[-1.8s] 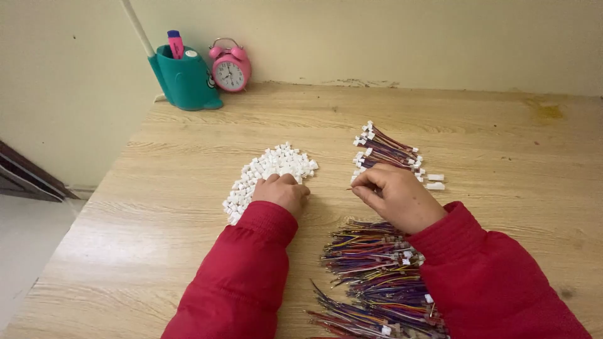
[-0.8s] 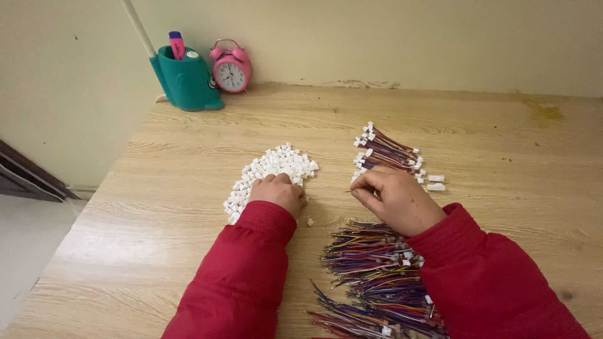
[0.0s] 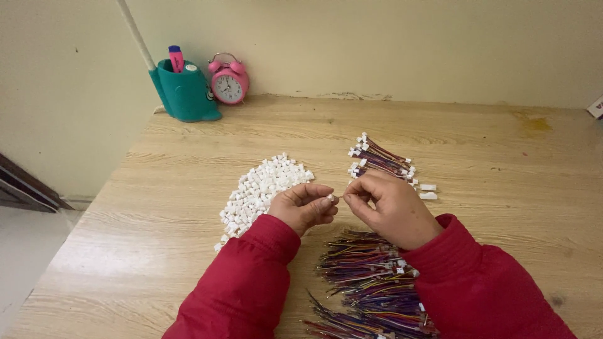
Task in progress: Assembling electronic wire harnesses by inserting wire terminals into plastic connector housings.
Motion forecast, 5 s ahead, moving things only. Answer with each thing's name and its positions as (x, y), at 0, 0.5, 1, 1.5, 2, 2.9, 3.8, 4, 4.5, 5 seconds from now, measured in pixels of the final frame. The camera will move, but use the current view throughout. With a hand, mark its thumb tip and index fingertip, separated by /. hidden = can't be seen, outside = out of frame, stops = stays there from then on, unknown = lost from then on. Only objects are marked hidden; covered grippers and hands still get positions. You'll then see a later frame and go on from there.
small white connector housing: (331, 198) (332, 199) (337, 202) (334, 198) (334, 201) hidden hidden hidden (338, 204) (338, 207)
short purple wire: hidden hidden hidden hidden hidden hidden (371, 222) (367, 222) (351, 210) (350, 209)
right hand: (350, 195)/(349, 199) (347, 196)/(349, 201) (347, 197)/(348, 202) (345, 196)/(342, 197) (344, 198)/(341, 200) (353, 193)/(349, 189) (378, 226)/(381, 223) (374, 222)/(374, 224) (359, 213)/(359, 215) (360, 210)/(360, 216)

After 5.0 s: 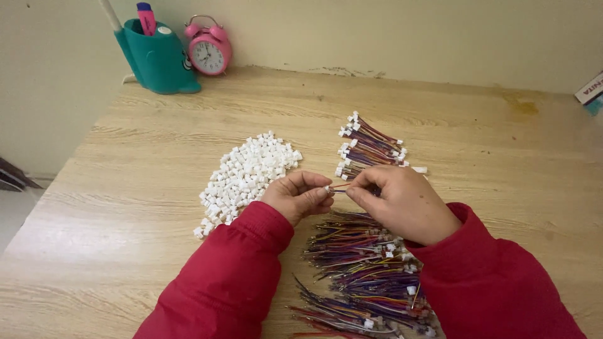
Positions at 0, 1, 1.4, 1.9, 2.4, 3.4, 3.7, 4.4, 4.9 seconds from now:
short red wire: (343, 185) (341, 187) (341, 194) (339, 197) (334, 208) (337, 194) stops
short purple wire: (341, 191) (342, 190) (341, 198) (338, 204) (336, 212) (339, 194) stops
left hand: (326, 192)/(326, 183) (325, 190)/(325, 181) (330, 194)/(328, 185) (329, 199)/(328, 191) (322, 210)/(324, 202) (322, 192)/(322, 184) (324, 193)/(325, 186) stops
right hand: (352, 193)/(352, 199) (357, 188)/(356, 190) (351, 194)/(351, 199) (349, 201)/(349, 208) (347, 213)/(350, 218) (352, 192)/(349, 198) (351, 191)/(348, 197) (352, 192)/(351, 198) (353, 195)/(352, 200)

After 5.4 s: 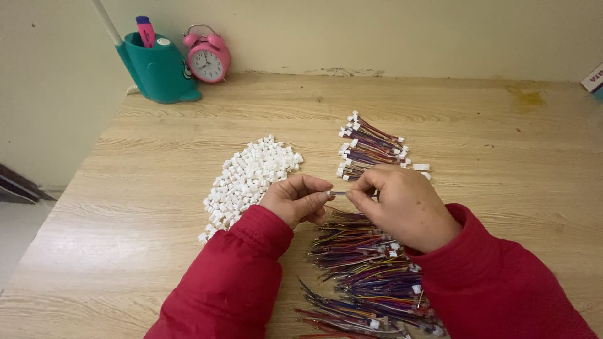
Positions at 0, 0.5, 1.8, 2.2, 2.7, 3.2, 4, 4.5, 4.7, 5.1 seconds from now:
small white connector housing: (329, 194) (330, 193) (345, 183) (345, 183) (345, 183) (345, 183) (345, 183) hidden hidden hidden
short red wire: (340, 192) (339, 192) (364, 184) (369, 184) (369, 184) (369, 184) hidden hidden hidden hidden
short purple wire: (340, 194) (339, 194) (365, 192) (368, 193) (368, 193) (368, 193) hidden hidden hidden hidden
purple wire pair: hidden hidden hidden hidden (380, 200) (364, 208) (343, 194) (349, 182) (358, 176) (363, 171)
left hand: (328, 197)/(328, 188) (329, 195)/(327, 187) (339, 216)/(339, 202) (336, 215)/(333, 214) (330, 219)/(331, 221) (342, 204)/(340, 197) (339, 194)/(340, 192) (289, 153)/(290, 146) (299, 159)/(299, 157) (297, 163)/(297, 161)
right hand: (353, 192)/(357, 197) (349, 190)/(351, 198) (378, 199)/(379, 198) (395, 216)/(396, 212) (401, 210)/(406, 208) (384, 215)/(392, 214) (347, 195)/(346, 201) (356, 184)/(353, 187) (366, 176)/(361, 180) (371, 174)/(365, 178)

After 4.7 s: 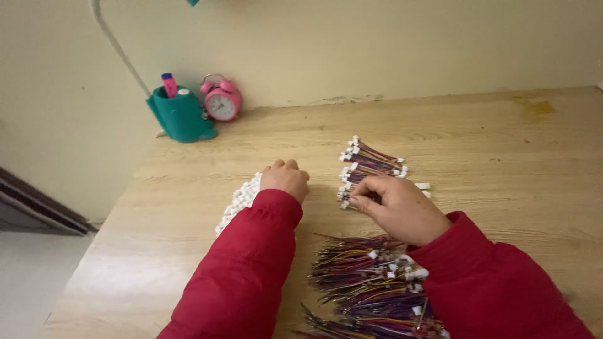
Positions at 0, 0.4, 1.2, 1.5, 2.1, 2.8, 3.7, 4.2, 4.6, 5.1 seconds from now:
purple wire pair: (349, 199) (359, 191) (312, 211) (319, 212) (320, 213) (328, 212) (346, 212) (350, 207) (353, 202) (353, 202)
small white connector housing: hidden hidden (333, 208) (333, 210) (333, 210) (337, 211) (351, 210) (353, 191) (352, 201) (352, 201)
left hand: (304, 185)/(304, 182) (302, 188)/(303, 186) (330, 210)/(337, 203) (328, 209)/(335, 202) (329, 210)/(335, 204) (332, 212)/(338, 204) (330, 217)/(332, 207) (333, 231)/(327, 228) (332, 234)/(324, 228) (352, 268)/(340, 259)
right hand: (356, 199)/(353, 203) (359, 196)/(355, 200) (343, 208)/(341, 213) (346, 208)/(344, 214) (345, 209)/(349, 215) (344, 209)/(349, 217) (364, 213)/(366, 210) (365, 193)/(365, 189) (366, 226)/(368, 225) (365, 238)/(371, 236)

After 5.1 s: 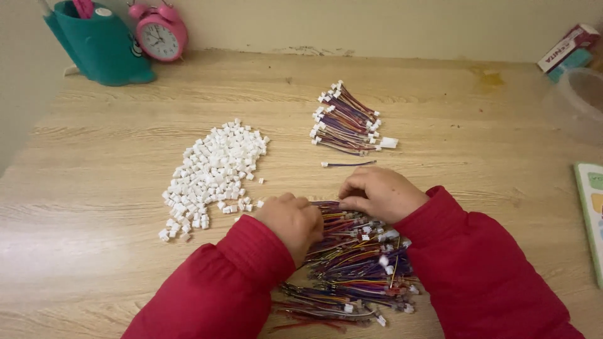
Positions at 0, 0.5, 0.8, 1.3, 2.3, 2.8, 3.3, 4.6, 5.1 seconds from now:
dark purple wire pair: hidden (322, 191) (325, 196) (317, 185) (310, 176) (314, 164) (330, 146) (317, 167) (319, 169)
left hand: (323, 233)/(310, 225) (300, 195)/(298, 174) (308, 194)/(309, 189) (300, 183)/(303, 183) (302, 177)/(302, 175) (244, 148)/(246, 141) (262, 137)/(256, 137) (307, 175)/(299, 157) (307, 178)/(300, 161)
right hand: (339, 203)/(343, 200) (340, 194)/(344, 195) (336, 197)/(339, 198) (328, 184)/(322, 182) (317, 173)/(315, 179) (328, 165)/(324, 168) (345, 148)/(338, 156) (332, 168)/(326, 170) (331, 167)/(328, 172)

